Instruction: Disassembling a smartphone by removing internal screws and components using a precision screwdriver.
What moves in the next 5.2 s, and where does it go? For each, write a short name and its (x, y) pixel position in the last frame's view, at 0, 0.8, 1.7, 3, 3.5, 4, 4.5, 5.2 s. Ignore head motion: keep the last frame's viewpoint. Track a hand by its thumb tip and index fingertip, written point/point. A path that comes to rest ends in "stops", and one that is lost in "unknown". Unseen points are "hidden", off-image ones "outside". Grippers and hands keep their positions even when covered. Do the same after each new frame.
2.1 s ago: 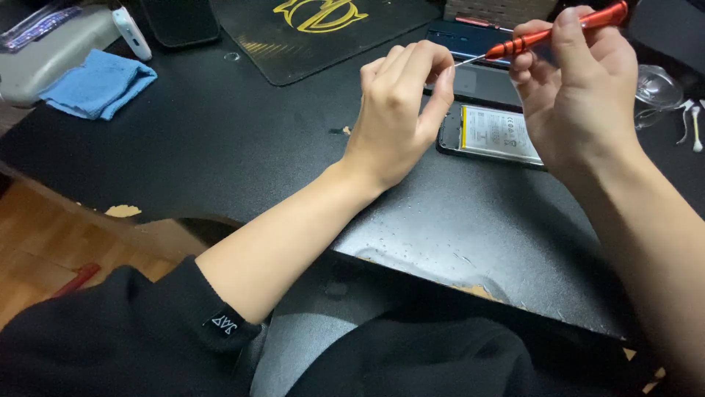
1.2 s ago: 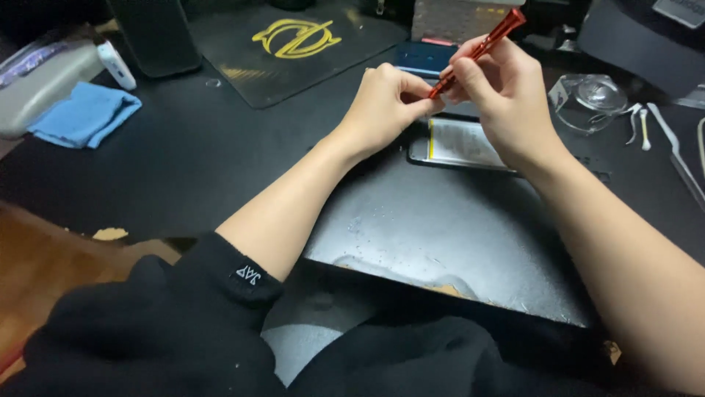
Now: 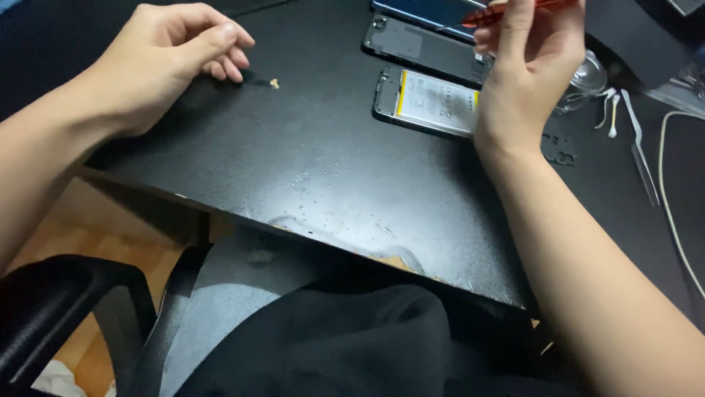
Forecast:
red precision screwdriver: (501, 12) (502, 13) outside (474, 5) (488, 3) outside (489, 0) (471, 2)
left hand: (236, 34)/(251, 45) (313, 250)/(316, 238) outside/(349, 2) (423, 25)/(424, 33) (422, 32)/(419, 39) (426, 20)/(425, 29) (425, 22)/(421, 32) outside/(416, 48)
right hand: outside outside/(532, 0) outside outside/(458, 6) outside outside outside outside

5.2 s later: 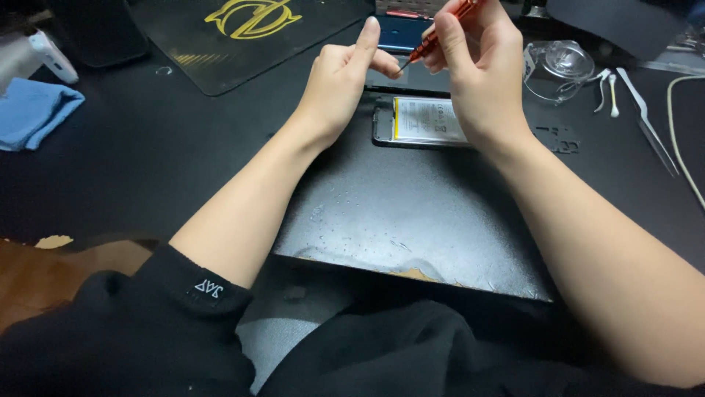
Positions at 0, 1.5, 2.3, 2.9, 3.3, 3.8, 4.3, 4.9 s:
red precision screwdriver: (441, 33) (414, 47) (407, 50) (409, 21) (415, 35) (423, 48) (425, 48) (414, 53)
left hand: (375, 23)/(401, 79) (364, 29)/(401, 88) (372, 35)/(393, 88) (409, 131)/(391, 83) (404, 149)/(389, 94) stops
right hand: (441, 14)/(439, 22) (409, 29)/(410, 36) (401, 37)/(404, 51) (393, 40)/outside (416, 35)/outside (428, 31)/(452, 12) (432, 28)/(452, 19) (414, 34)/(425, 27)

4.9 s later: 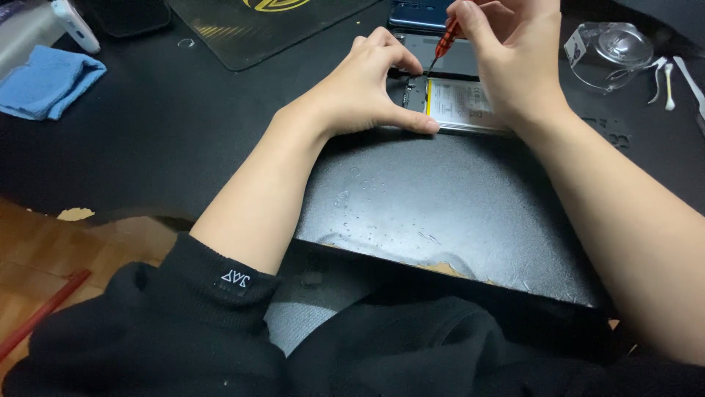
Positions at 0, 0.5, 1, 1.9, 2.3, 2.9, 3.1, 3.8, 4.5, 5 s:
red precision screwdriver: (453, 29) (447, 23) (449, 17) outside outside outside outside (460, 0) outside outside
left hand: (433, 135)/(421, 74) (437, 136)/(414, 93) (433, 113)/(419, 83) (418, 101)/(426, 74) (421, 103)/(423, 83) stops
right hand: (454, 7)/outside (454, 2)/outside (446, 4)/outside outside outside outside outside outside outside outside

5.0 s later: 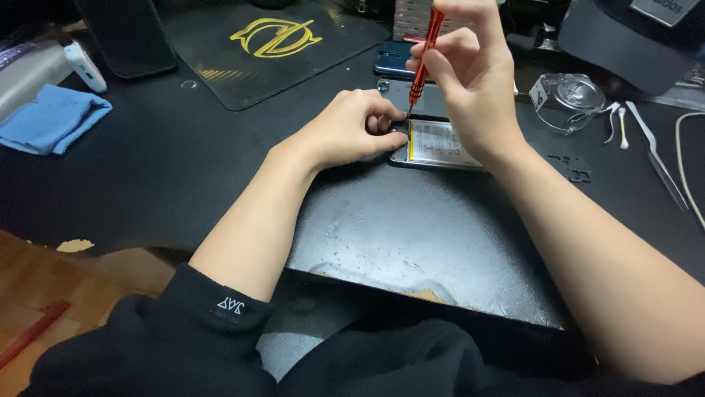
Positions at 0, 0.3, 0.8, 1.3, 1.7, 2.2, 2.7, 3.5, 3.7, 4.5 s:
right hand: (425, 49)/(436, 11) (416, 54)/(444, 13) (424, 60)/(437, 15) (414, 59)/(444, 6) (426, 55)/(445, 15) (418, 57)/(448, 13) (435, 56)/(458, 4) (428, 54)/(452, 12) (418, 57)/(443, 24) (419, 59)/(445, 14)

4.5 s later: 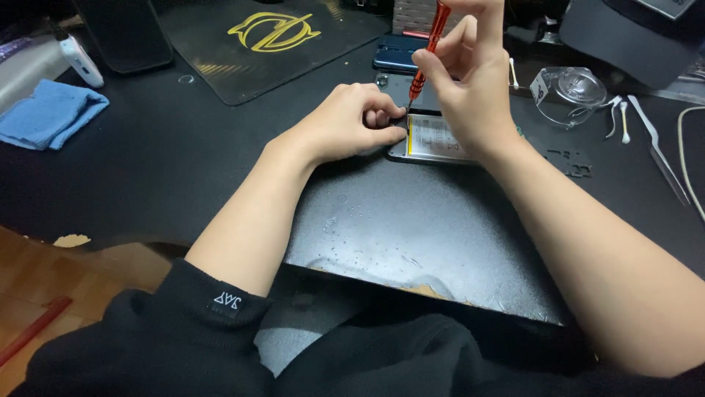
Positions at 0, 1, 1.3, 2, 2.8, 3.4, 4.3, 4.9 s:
red precision screwdriver: (430, 50) (416, 49) (421, 50) (418, 50) (419, 50) (418, 53) (435, 57) (459, 48)
right hand: (418, 51)/(445, 4) (411, 53)/outside (409, 53)/outside (411, 52)/(429, 6) (409, 50)/outside (407, 51)/outside (419, 46)/(464, 6) (449, 32)/outside

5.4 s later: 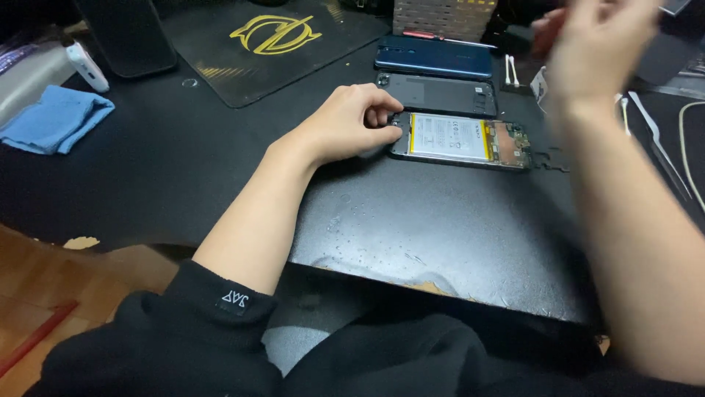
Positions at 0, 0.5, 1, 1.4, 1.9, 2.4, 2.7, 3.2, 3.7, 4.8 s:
red precision screwdriver: (556, 24) (660, 47) (654, 49) (652, 45) (634, 37) (650, 47) (649, 53) (645, 54) (517, 60) (454, 93)
left hand: (399, 133)/(403, 113) (402, 135)/(405, 115) (402, 134)/(404, 116) (414, 132)/(409, 111) (436, 137)/(445, 98) (434, 133)/(435, 111) (385, 84)/(395, 82) (353, 80)/(367, 79) (402, 128)/(389, 120) (401, 138)/(392, 133)
right hand: outside/(570, 6) (689, 15)/(658, 37) (680, 21)/(699, 30) (689, 12)/(668, 28) (660, 10)/outside (676, 28)/outside (678, 22)/(693, 32) (680, 24)/(688, 31) (525, 35)/outside (451, 74)/(486, 56)

